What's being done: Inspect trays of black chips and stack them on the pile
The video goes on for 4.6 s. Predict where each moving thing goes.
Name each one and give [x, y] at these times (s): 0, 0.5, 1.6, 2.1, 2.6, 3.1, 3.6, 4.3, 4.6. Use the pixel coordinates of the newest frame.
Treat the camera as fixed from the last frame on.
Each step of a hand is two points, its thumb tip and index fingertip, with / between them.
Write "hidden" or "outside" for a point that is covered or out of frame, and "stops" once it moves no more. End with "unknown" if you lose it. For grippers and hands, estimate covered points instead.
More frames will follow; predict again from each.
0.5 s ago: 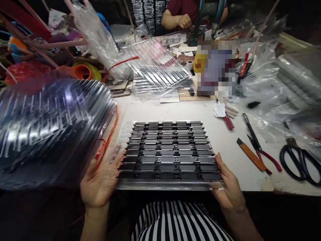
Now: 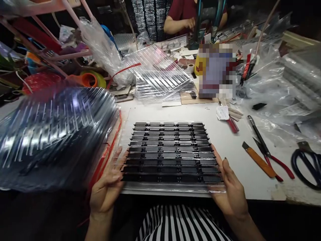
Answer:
clear plastic tray of black chips: [170, 154] [169, 156] [168, 160] [169, 160] [172, 160] [173, 160] [164, 152] [164, 152] [167, 152]
small black chip: hidden hidden [174, 149] [225, 145] stops
right hand: [224, 158]/[214, 146] [222, 165]/[214, 151] [177, 152]/[178, 153] [232, 150]/[234, 149] [228, 207]/[225, 183] [231, 175]/[225, 161] [215, 156]/[208, 154] [216, 156]/[208, 151] [216, 157]/[211, 153]

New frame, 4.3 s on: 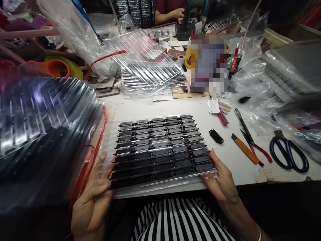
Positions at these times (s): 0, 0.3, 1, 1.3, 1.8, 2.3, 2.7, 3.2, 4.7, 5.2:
clear plastic tray of black chips: [158, 150] [162, 150] [162, 150] [157, 151] [160, 148] [155, 151] [151, 150] [152, 151] [161, 151] [161, 151]
small black chip: hidden hidden hidden hidden hidden hidden [192, 151] [212, 140] stops
left hand: [104, 181]/[100, 157] [107, 184]/[103, 156] [107, 184]/[104, 157] [103, 183]/[100, 157] [103, 182]/[100, 157] [102, 187]/[98, 163] [99, 183]/[99, 162] [99, 182]/[95, 157] [110, 187]/[106, 156] [107, 187]/[107, 158]
right hand: [211, 150]/[203, 146] [211, 151]/[205, 147] [211, 150]/[203, 145] [211, 150]/[201, 149] [214, 149]/[203, 149] [210, 163]/[199, 150] [203, 153]/[198, 152] [229, 158]/[222, 150] [215, 163]/[208, 154] [215, 162]/[207, 153]

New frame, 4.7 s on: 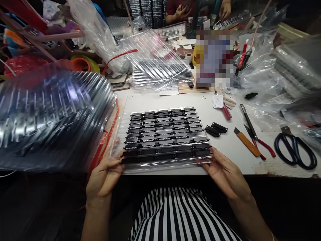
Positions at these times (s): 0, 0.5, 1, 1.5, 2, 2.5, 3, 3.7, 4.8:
clear plastic tray of black chips: [164, 136] [164, 137] [162, 138] [163, 139] [163, 139] [162, 137] [163, 135] [164, 147] [166, 159]
left hand: [119, 163]/[117, 138] [117, 162]/[118, 140] [110, 162]/[117, 143] [113, 162]/[116, 144] [115, 162]/[117, 144] [112, 158]/[116, 142] [112, 157]/[117, 140] [109, 168]/[114, 151] [112, 169]/[116, 185]
right hand: [213, 149]/[206, 141] [213, 149]/[206, 141] [211, 149]/[205, 142] [214, 151]/[208, 144] [215, 151]/[207, 151] [216, 150]/[206, 150] [221, 149]/[211, 157] [221, 172]/[207, 166] [217, 176]/[215, 193]

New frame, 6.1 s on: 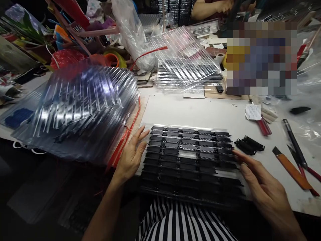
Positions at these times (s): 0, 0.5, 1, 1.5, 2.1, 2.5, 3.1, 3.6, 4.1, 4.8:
clear plastic tray of black chips: [190, 163] [188, 155] [188, 153] [185, 150] [187, 151] [188, 152] [185, 146] stops
left hand: [146, 142]/[144, 126] [149, 137]/[150, 123] [148, 136]/[148, 122] [146, 145]/[139, 126] [151, 147]/[145, 128] [149, 147]/[144, 127] [143, 152]/[138, 133] [145, 141]/[139, 124] [149, 144]/[142, 125] [146, 145]/[141, 126]
right hand: [241, 167]/[235, 152] [237, 155]/[230, 141] [236, 150]/[230, 139] [239, 149]/[234, 134] [237, 150]/[233, 134] [235, 151]/[232, 135] [245, 159]/[242, 145] [238, 150]/[233, 137] [233, 148]/[229, 134] unknown

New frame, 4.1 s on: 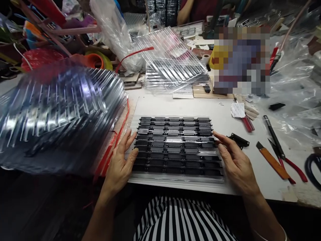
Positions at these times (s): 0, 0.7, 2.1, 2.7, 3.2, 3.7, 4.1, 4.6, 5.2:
left hand: [137, 149]/[130, 130] [135, 150]/[128, 131] [144, 148]/[141, 129] [143, 147]/[139, 129] [137, 152]/[132, 133] [130, 157]/[126, 139] [130, 158]/[126, 139] [119, 167]/[114, 149] [126, 152]/[121, 135]

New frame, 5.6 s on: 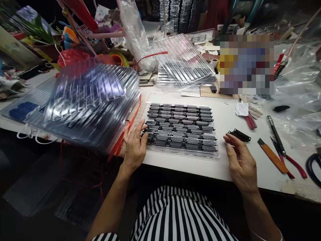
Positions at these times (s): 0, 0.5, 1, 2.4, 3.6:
small black chip: [235, 136] [235, 136] [235, 136] [233, 135] [225, 137]
left hand: [148, 134]/[145, 119] [156, 133]/[156, 121] [148, 130]/[143, 118] [245, 131]/[244, 132] [236, 141]/[230, 131]
right hand: [227, 146]/[226, 134] [228, 147]/[228, 135] [234, 139]/[228, 130] [289, 154]/[289, 154] outside

